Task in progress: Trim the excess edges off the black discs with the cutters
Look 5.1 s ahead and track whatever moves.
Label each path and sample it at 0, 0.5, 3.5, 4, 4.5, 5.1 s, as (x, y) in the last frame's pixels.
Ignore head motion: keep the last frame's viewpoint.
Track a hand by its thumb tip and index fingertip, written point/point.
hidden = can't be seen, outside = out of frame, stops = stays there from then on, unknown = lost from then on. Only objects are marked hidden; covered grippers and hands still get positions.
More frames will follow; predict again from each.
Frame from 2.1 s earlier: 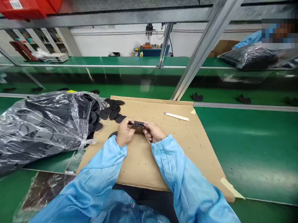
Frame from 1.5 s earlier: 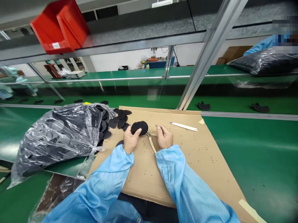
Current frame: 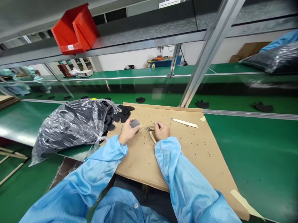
small cutters with cream handles: (152, 135) (152, 135) (152, 135) (152, 135) (152, 135) (163, 120)
flat black oval disc: (135, 124) (146, 123) hidden hidden (141, 122) (141, 122)
curved black piece with stem: (202, 104) (202, 104) hidden hidden (148, 117) (143, 120)
left hand: (141, 126)/(136, 120) (152, 124)/(147, 120) unknown

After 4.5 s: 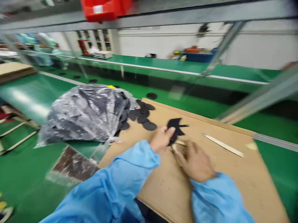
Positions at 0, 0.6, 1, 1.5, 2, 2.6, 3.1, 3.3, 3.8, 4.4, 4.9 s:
small cutters with cream handles: (178, 151) (205, 140) (190, 145) (190, 144) (196, 147) (212, 152) (182, 150) (182, 151) (181, 153) (197, 150) (212, 151)
flat black oval disc: (172, 138) (172, 138) (172, 138) (172, 138) (172, 138) (172, 138) (172, 138) (172, 138) (172, 138) (172, 138) (197, 143)
curved black piece with stem: (175, 126) (170, 129) (172, 131) (173, 132) (171, 127) (185, 139) (171, 140) (172, 142) (172, 146) (173, 137) (175, 129)
left hand: (176, 128)/(175, 132) (174, 126)/(169, 130) (175, 128)/(170, 132) (176, 129)/(171, 133) (174, 127)/(172, 127) (186, 137)/(183, 138) (176, 133)/(179, 133) (177, 134)/(181, 135) (180, 138)/(181, 139) (175, 130)/(174, 130) (172, 129)/(167, 129)
right hand: (180, 152)/(186, 145) (199, 145)/(197, 138) (186, 146)/(190, 138) (186, 146)/(191, 138) (190, 145)/(191, 141) (195, 147)/(198, 144) (183, 152)/(181, 145) (182, 153)/(180, 147) (188, 158)/(181, 153) (187, 148)/(187, 146) (199, 147)/(200, 145)

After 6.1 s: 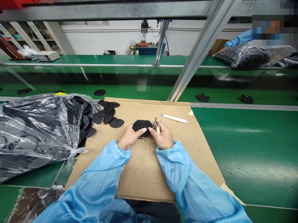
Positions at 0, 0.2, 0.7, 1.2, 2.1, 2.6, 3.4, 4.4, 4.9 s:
flat black oval disc: (144, 128) (143, 128) (145, 130) (144, 129) (143, 127) (130, 93) (121, 95) stops
curved black piece with stem: (139, 126) (137, 126) (139, 127) (142, 128) (142, 125) (129, 93) (121, 95) stops
left hand: (147, 129)/(146, 124) (146, 128)/(145, 123) (147, 130)/(146, 125) (144, 126)/(147, 128) (143, 127)/(144, 123) (132, 97)/(131, 92) (126, 125)/(124, 121) unknown
right hand: (149, 128)/(150, 126) (148, 128)/(149, 125) (147, 130)/(151, 126) (148, 130)/(148, 126) (155, 123)/(156, 121) (152, 121)/(153, 119) (150, 121)/(153, 119) unknown

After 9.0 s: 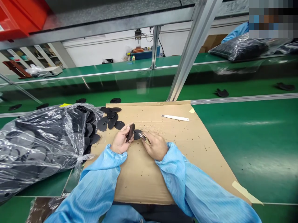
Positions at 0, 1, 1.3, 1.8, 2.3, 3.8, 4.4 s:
small cutters with cream handles: (144, 138) (141, 142) (150, 132) (137, 136) (149, 132) (151, 131) (151, 131)
flat black oval disc: (137, 134) (137, 134) (137, 134) (131, 135) (140, 134) stops
curved black piece with stem: (130, 132) (134, 136) (129, 127) (119, 123) (125, 123) (134, 132) (133, 131)
left hand: (132, 126)/(132, 124) (136, 129)/(138, 128) (128, 123)/(126, 123) (125, 127)/(121, 125) (131, 126)/(128, 123) (141, 134)/(142, 129) (139, 131)/(140, 127)
right hand: (143, 139)/(141, 135) (143, 144)/(139, 142) (146, 134)/(143, 130) (138, 138)/(133, 133) (143, 133)/(143, 130) stops

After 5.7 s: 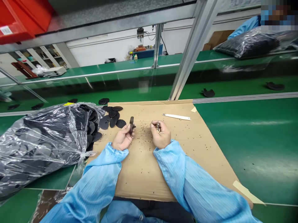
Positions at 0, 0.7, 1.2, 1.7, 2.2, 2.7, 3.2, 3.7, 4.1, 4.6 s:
small cutters with cream handles: (158, 127) (159, 128) (157, 127) (160, 127) (163, 126) (152, 131) (148, 131) (147, 133) stops
flat black oval disc: (132, 126) (131, 124) (138, 97) stops
curved black piece with stem: (132, 125) (127, 122) (138, 97) stops
left hand: (133, 126)/(133, 123) (132, 120)/(130, 116) (143, 104)/(143, 97) (163, 212)/(157, 164) (146, 136)/(143, 129) (142, 130)/(143, 131) (145, 132)/(143, 129) (144, 134)/(145, 128) (145, 134)/(143, 126) (146, 135)/(145, 128)
right hand: (152, 125)/(152, 124) (154, 125)/(153, 124) (154, 126)/(152, 125) (155, 124)/(154, 123) (157, 124)/(156, 124) (147, 129)/(147, 128) (144, 132)/(143, 129) (142, 135)/(140, 132) stops

